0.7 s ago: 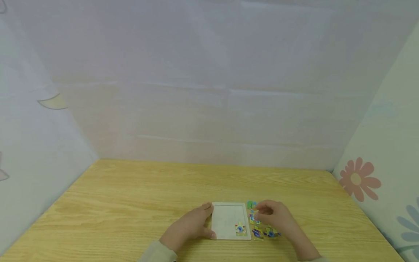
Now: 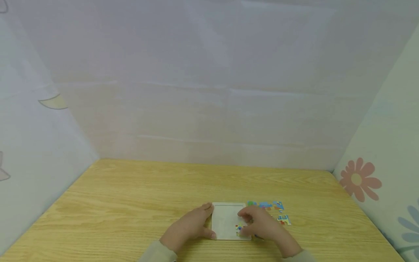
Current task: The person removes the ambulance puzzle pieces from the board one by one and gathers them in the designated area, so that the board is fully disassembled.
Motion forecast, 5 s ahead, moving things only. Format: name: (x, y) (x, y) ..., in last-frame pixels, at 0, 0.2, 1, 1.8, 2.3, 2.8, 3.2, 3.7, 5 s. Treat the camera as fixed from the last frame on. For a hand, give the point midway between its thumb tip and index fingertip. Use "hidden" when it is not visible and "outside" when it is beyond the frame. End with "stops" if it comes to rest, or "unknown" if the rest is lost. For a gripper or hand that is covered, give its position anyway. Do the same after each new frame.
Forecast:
yellow puzzle piece with blue wheel: (240, 229) (240, 229) (240, 229) (240, 229) (241, 228) (248, 227) (260, 227) (280, 228) (290, 234)
right hand: (233, 225) (234, 230) (235, 231) (236, 230) (235, 224) (241, 219) (253, 219) (273, 220) (284, 227)

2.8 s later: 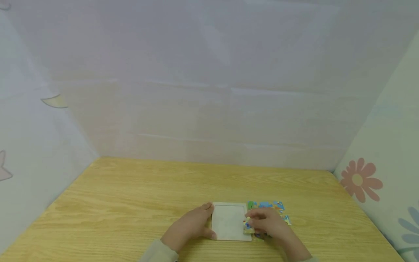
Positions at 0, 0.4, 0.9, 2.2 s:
yellow puzzle piece with blue wheel: (249, 227) (260, 227) (280, 228) (291, 234)
right hand: (241, 219) (254, 219) (273, 220) (284, 227)

